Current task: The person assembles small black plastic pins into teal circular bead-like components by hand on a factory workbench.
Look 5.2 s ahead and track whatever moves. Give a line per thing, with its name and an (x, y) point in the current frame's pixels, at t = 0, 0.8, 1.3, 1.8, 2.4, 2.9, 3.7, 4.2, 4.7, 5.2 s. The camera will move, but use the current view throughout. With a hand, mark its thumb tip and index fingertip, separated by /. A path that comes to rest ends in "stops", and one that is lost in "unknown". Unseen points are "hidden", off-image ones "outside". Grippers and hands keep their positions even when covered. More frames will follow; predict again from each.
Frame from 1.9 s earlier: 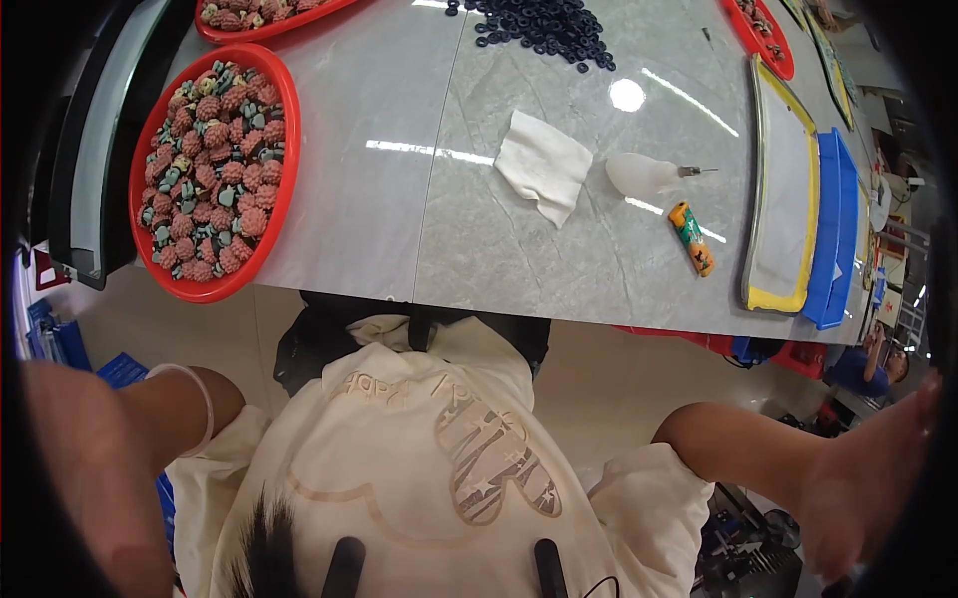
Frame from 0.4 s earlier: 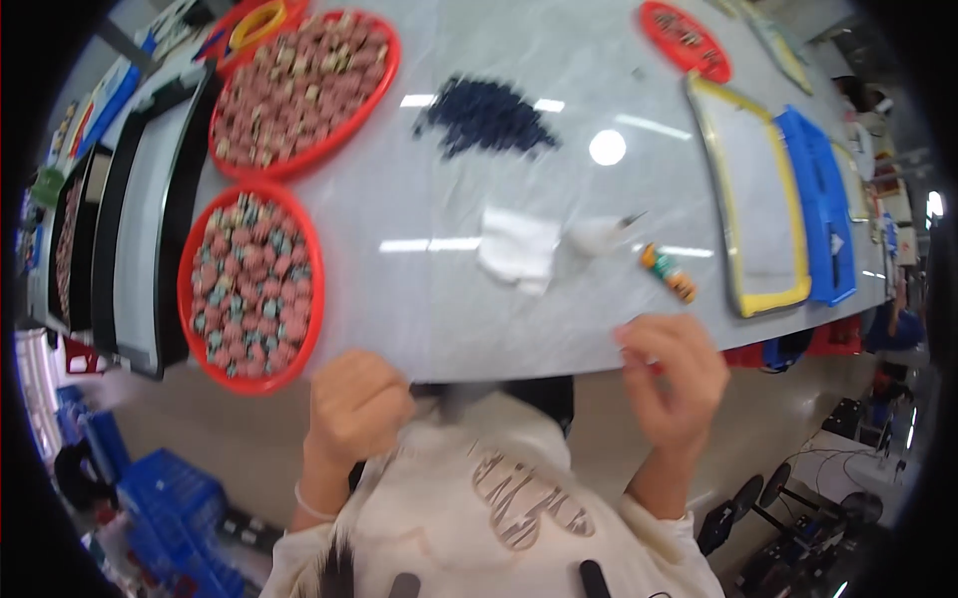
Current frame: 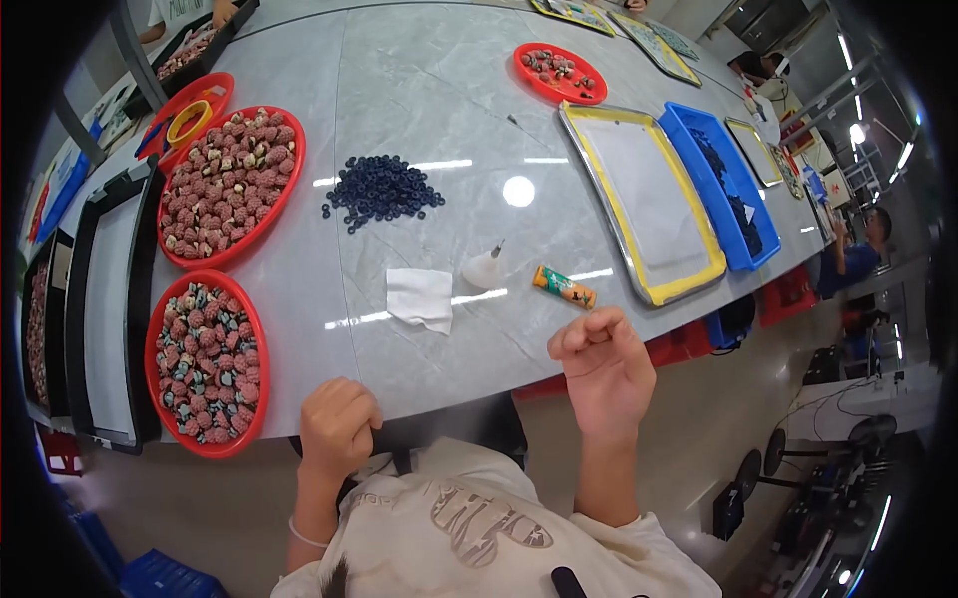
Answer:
left hand: (369, 417)/(365, 421) (358, 410)/(371, 414) (483, 451)/(496, 405) (474, 424)/(489, 395) (435, 411)/(458, 400) (444, 406)/(458, 369) (442, 399)/(459, 363) (429, 409)/(466, 383) (417, 399)/(456, 394) (413, 387)/(447, 377)
right hand: (626, 331)/(593, 321) (625, 380)/(593, 374) (597, 428)/(564, 415) (554, 439)/(535, 418) (517, 443)/(505, 423) (541, 401)/(501, 361) (520, 441)/(490, 391) (511, 458)/(486, 406) (507, 465)/(483, 413) (546, 403)/(495, 363)

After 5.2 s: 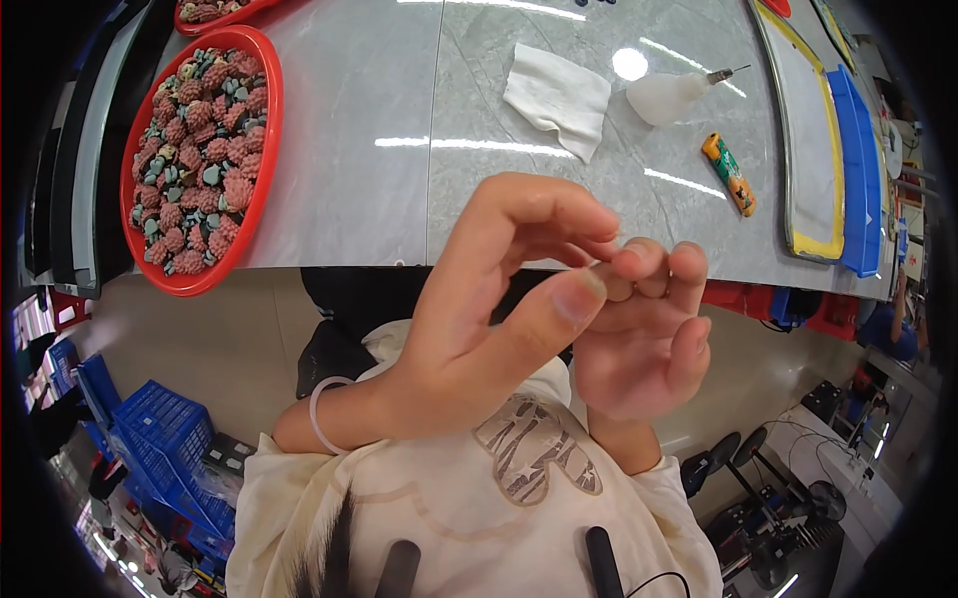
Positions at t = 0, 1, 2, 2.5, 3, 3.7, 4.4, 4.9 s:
left hand: (565, 242)/(605, 239) (521, 263)/(545, 293) (569, 420)/(517, 407) (398, 306)/(403, 273) (427, 338)/(420, 342) (318, 223)/(315, 190) (414, 167)/(408, 105) (395, 179)/(371, 126)
right hand: (721, 338)/(682, 247) (719, 284)/(700, 258) (641, 346)/(666, 360) (611, 256)/(613, 237) (571, 259)/(585, 273) (706, 252)/(722, 252) (826, 76)/(833, 78) (821, 47)/(836, 54)

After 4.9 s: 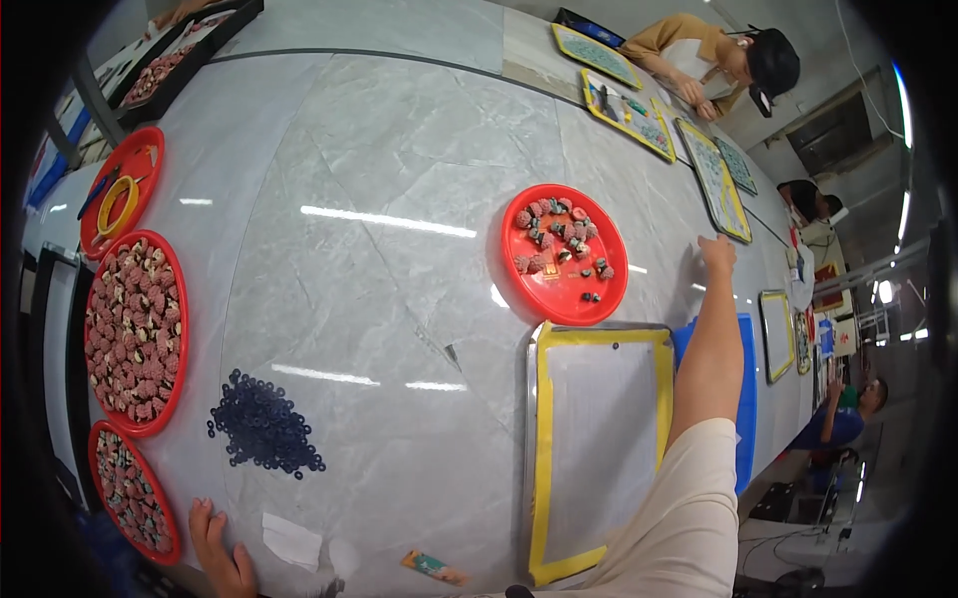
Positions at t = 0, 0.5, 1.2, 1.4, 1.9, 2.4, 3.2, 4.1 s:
metal tray with yellow tape and printed liner: (714, 179) (714, 179) (714, 179) (717, 181) (712, 214) (717, 214) (762, 233) (677, 432)
batch of small teal pieces: (708, 167) (708, 167) (708, 167) (746, 155) (732, 179) (743, 186) (804, 207) (551, 585)
left hand: (237, 548)/(219, 517) (251, 552)/(236, 523) (235, 578)/(213, 552) (223, 541)/(208, 514) (232, 547)/(218, 520) (230, 545)/(215, 518) (230, 542)/(221, 512) (262, 559)/(246, 535)
right hand: (701, 240)/(721, 236) (698, 233)/(711, 234) (657, 206)/(679, 210) (702, 222)/(721, 224) (726, 268)/(725, 271) (729, 251)/(731, 253) (762, 297)/(767, 294) (700, 556)/(713, 521)

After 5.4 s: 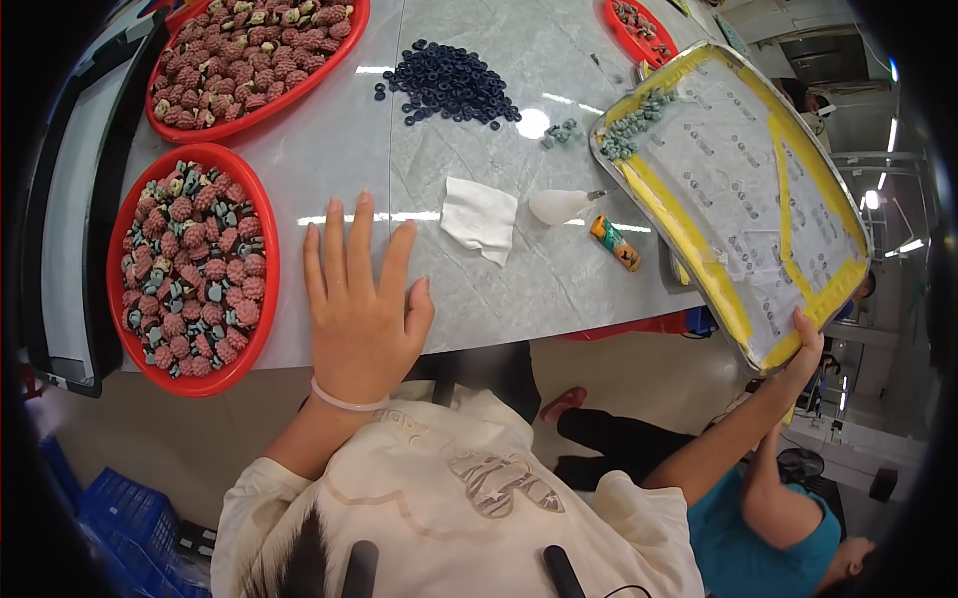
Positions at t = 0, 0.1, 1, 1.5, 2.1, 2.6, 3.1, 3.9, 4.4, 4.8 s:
metal tray with yellow tape and printed liner: (733, 202) (737, 202) (754, 187) (790, 193) (816, 117) (735, 84) (730, 69) stops
batch of small teal pieces: (629, 126) (616, 133) (575, 148) stops
right hand: (799, 311)/(796, 301) (801, 314)/(800, 304) (826, 325)/(836, 314) (854, 358)/(866, 352) (856, 188)/(856, 189) (759, 124)/(755, 123) (743, 72)/(740, 74) (649, 182)/(644, 157) (619, 190)/(622, 185) (634, 182)/(636, 182)

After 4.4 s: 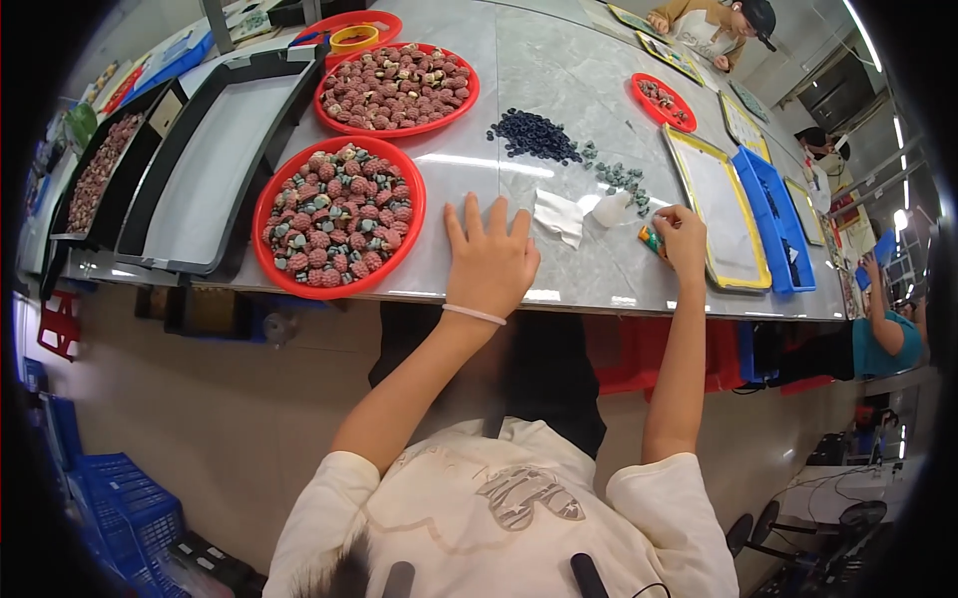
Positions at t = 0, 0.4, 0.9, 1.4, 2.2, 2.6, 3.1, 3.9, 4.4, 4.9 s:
small teal plastic piece: (657, 215) (669, 210) (682, 210) (698, 220) (699, 222) (696, 227) (592, 246) (592, 264) (590, 254) (592, 251)
small dark plastic ring: hidden hidden hidden hidden (492, 131) (513, 195) (574, 282) (581, 298) (589, 272) (595, 249)
left hand: (527, 242)/(520, 215) (531, 241)/(524, 211) (529, 281)/(525, 248) (521, 260)/(534, 234) (479, 139)/(483, 135) (504, 193)/(505, 188) (569, 271)/(566, 264) (569, 293)/(569, 267) (501, 153)/(501, 148) (495, 153)/(495, 150)
right hand: (659, 219)/(661, 216) (670, 213)/(672, 215) (687, 225)/(688, 220) (704, 226)/(706, 218) (695, 230)/(700, 218) (697, 237)/(699, 225) (588, 273)/(603, 247) (589, 287)/(596, 262) (599, 270)/(596, 249) (661, 218)/(662, 206)

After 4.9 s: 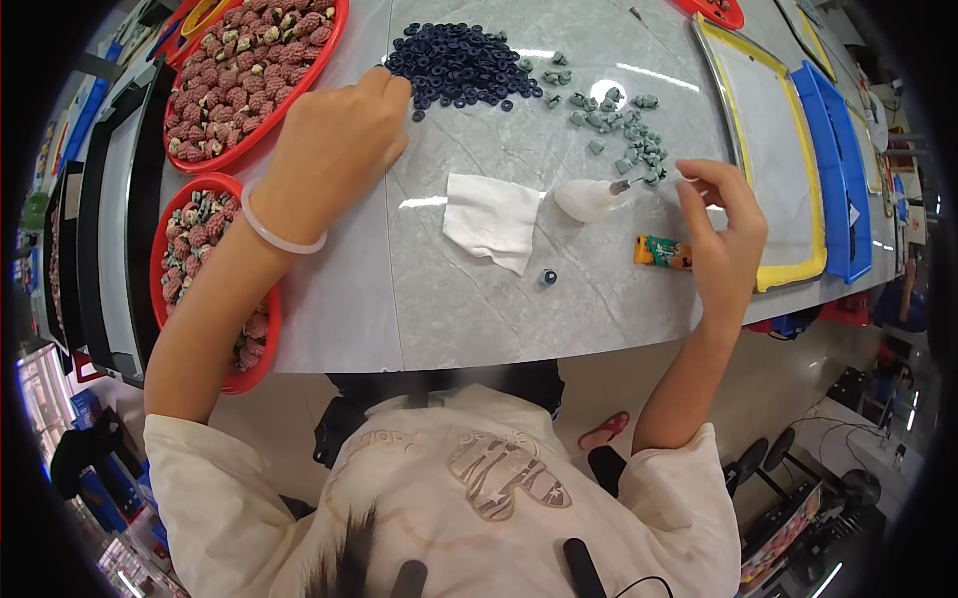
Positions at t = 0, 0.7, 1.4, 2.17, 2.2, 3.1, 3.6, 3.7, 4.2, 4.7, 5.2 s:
small teal plastic piece: hidden (682, 227) (494, 353) (481, 373) (482, 373) (451, 355) (447, 334) (446, 335) (455, 320) (477, 346) (479, 342)
small dark plastic ring: hidden (451, 357) (473, 358) (477, 364) (478, 364) (450, 350) (450, 334) (450, 331) (450, 315) (482, 340) (487, 338)
left hand: (383, 119)/(379, 117) (437, 363)/(444, 341) (457, 365)/(462, 339) (454, 372)/(446, 358) (457, 375)/(447, 362) (450, 362)/(442, 366) (439, 348)/(435, 361) (439, 347)/(435, 356) (436, 332)/(428, 334) (455, 348)/(449, 330) (459, 351)/(457, 336)
right hand: (685, 194)/(688, 173) (686, 234)/(688, 213) (498, 364)/(497, 326) (480, 391)/(501, 364) (482, 393)/(502, 366) (456, 377)/(474, 361) (458, 346)/(469, 337) (461, 344)/(470, 335) (462, 337)/(480, 318) (473, 357)/(501, 348) (486, 348)/(500, 344)

